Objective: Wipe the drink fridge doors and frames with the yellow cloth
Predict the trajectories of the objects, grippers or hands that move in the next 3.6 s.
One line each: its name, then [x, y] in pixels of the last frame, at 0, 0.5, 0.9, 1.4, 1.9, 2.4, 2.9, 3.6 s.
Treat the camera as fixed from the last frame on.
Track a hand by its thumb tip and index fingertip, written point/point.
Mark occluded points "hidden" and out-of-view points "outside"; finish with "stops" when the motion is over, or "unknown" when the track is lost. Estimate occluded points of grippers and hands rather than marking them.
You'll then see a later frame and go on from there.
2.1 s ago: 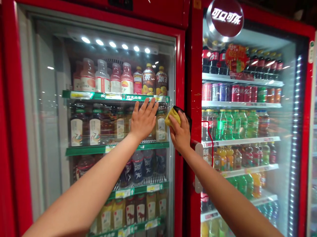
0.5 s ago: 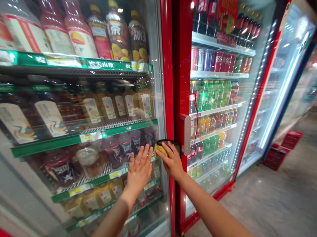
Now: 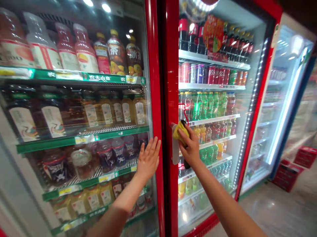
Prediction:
yellow and black cloth: [180, 132] [177, 135] [178, 152] [181, 153] [179, 153] [194, 167] [273, 214] hidden
red-framed Coca-Cola glass fridge door: [215, 118] [215, 118] [215, 118] [214, 116] [215, 119] [221, 119] [245, 123] outside
left hand: [158, 156]/[161, 141] [163, 153]/[167, 139] [167, 154]/[173, 140] [173, 141]/[172, 139] [173, 140]/[173, 142] [186, 150]/[187, 151] [230, 177]/[240, 158] unknown
right hand: [181, 140]/[178, 129] [177, 142]/[175, 133] [178, 157]/[174, 151] [177, 150]/[177, 144] [176, 149]/[176, 145] [190, 160]/[189, 156] [260, 193]/[253, 176] unknown

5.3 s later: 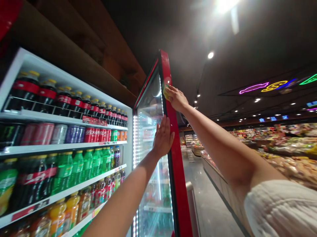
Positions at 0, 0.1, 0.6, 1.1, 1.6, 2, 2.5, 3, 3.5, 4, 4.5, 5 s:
yellow and black cloth: [168, 93] [168, 93] [183, 117] [197, 175] outside outside [209, 179] [213, 163] [212, 145] [183, 123] [185, 117] [187, 112]
red-framed Coca-Cola glass fridge door: [156, 174] [157, 173] [166, 171] [166, 165] [163, 164] [163, 163] [166, 165] [168, 162] [164, 157] [162, 151] [163, 149] [164, 149]
left hand: [173, 132]/[169, 117] [173, 132]/[168, 118] [183, 132]/[176, 117] [197, 202]/[191, 180] outside outside outside/[216, 231] [197, 171]/[199, 160] [191, 153]/[192, 146] [179, 132]/[179, 126] stops
right hand: [169, 97]/[164, 88] [169, 97]/[163, 88] [183, 121]/[177, 111] [197, 183]/[189, 170] outside outside [210, 184]/[208, 169] [215, 165]/[212, 154] [213, 147]/[210, 140] [184, 124]/[182, 120] [187, 120]/[183, 116] [188, 114]/[184, 111]

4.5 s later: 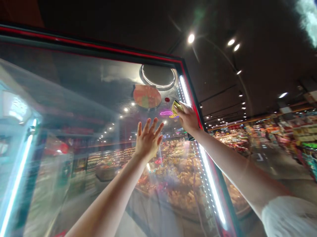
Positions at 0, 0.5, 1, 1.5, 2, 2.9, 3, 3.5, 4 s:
yellow and black cloth: [176, 108] [174, 104] [178, 111] [175, 110] [168, 110] [143, 131] [150, 121] [142, 118] [133, 120]
red-framed Coca-Cola glass fridge door: [111, 188] [116, 188] [121, 190] [121, 194] [118, 196] [99, 219] [91, 220] [56, 232] outside
left hand: [161, 135]/[165, 123] [162, 135]/[165, 123] [163, 135]/[166, 124] [156, 138]/[159, 125] [139, 143]/[136, 126] [118, 154]/[119, 134] [111, 153]/[110, 132] [95, 162]/[95, 137] [96, 162]/[96, 138]
right hand: [179, 114]/[173, 107] [176, 108]/[170, 102] [178, 114]/[172, 111] [178, 116]/[172, 111] [170, 117]/[164, 111] [146, 136]/[137, 133] [150, 126]/[144, 122] [141, 122]/[135, 115] [133, 124]/[127, 118]

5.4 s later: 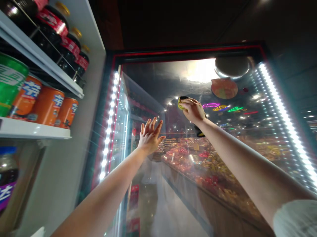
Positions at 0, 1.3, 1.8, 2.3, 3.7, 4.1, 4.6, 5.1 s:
yellow and black cloth: [183, 103] [149, 116] [137, 120] [132, 120] [122, 127] [126, 126] [146, 122] [140, 135]
red-framed Coca-Cola glass fridge door: [193, 174] [190, 179] [188, 176] [186, 178] [184, 178] [188, 181] [194, 185] [194, 184]
left hand: [162, 137]/[161, 121] [151, 147]/[150, 131] [145, 153]/[143, 138] [138, 150]/[133, 136] [124, 161]/[121, 148] [117, 156]/[116, 142] [133, 149]/[132, 137] [132, 147]/[132, 134]
right hand: [184, 109]/[177, 105] [152, 123]/[143, 123] [141, 127]/[133, 127] [136, 127]/[128, 127] [117, 135]/[115, 135] [123, 133]/[119, 133] [146, 127]/[139, 124] [142, 139]/[134, 139]

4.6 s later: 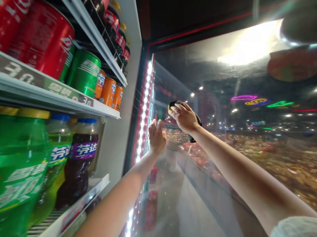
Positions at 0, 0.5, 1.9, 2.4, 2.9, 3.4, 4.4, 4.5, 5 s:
yellow and black cloth: [174, 109] [169, 119] [209, 101] [223, 104] [229, 102] [233, 114] [251, 96] [275, 86] [225, 106]
red-framed Coca-Cola glass fridge door: [218, 171] [218, 170] [226, 175] [229, 175] [227, 172] [223, 168] [214, 161] [217, 161] [221, 166]
left hand: [162, 132]/[161, 121] [162, 129]/[162, 118] [185, 125]/[183, 111] [194, 128]/[193, 113] [205, 130]/[205, 113] [211, 131]/[211, 113] [224, 134]/[228, 117] [221, 133]/[225, 116] [216, 133]/[214, 116]
right hand: [175, 113]/[168, 110] [171, 123]/[163, 122] [208, 109]/[199, 103] [221, 111]/[213, 103] [226, 112]/[219, 96] [237, 124]/[223, 112] [254, 109]/[240, 96] [264, 96]/[257, 82] [232, 115]/[216, 109]

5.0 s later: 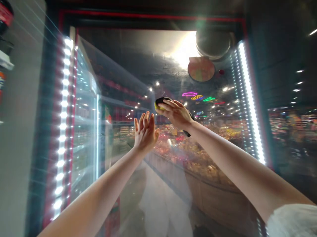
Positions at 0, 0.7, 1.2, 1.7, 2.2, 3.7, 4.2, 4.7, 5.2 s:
yellow and black cloth: [161, 105] [217, 106] [228, 107] [233, 107] [238, 111] [230, 103] [216, 99] [207, 98] [196, 104]
red-framed Coca-Cola glass fridge door: [161, 158] [153, 151] [155, 145] [164, 137] [171, 134] [165, 139] [159, 144] [155, 150] [155, 155]
left hand: [157, 129]/[154, 114] [175, 131]/[176, 115] [194, 133]/[198, 119] [201, 130]/[205, 115] [211, 132]/[217, 118] [201, 136]/[205, 121] [194, 136]/[199, 121] [180, 138]/[183, 123] [169, 141]/[169, 124]
right hand: [167, 112]/[155, 107] [214, 114]/[209, 103] [225, 112]/[222, 102] [230, 111]/[228, 101] [237, 116]/[234, 104] [231, 107]/[226, 102] [218, 106]/[214, 97] [203, 107]/[200, 96] [192, 114]/[189, 103]

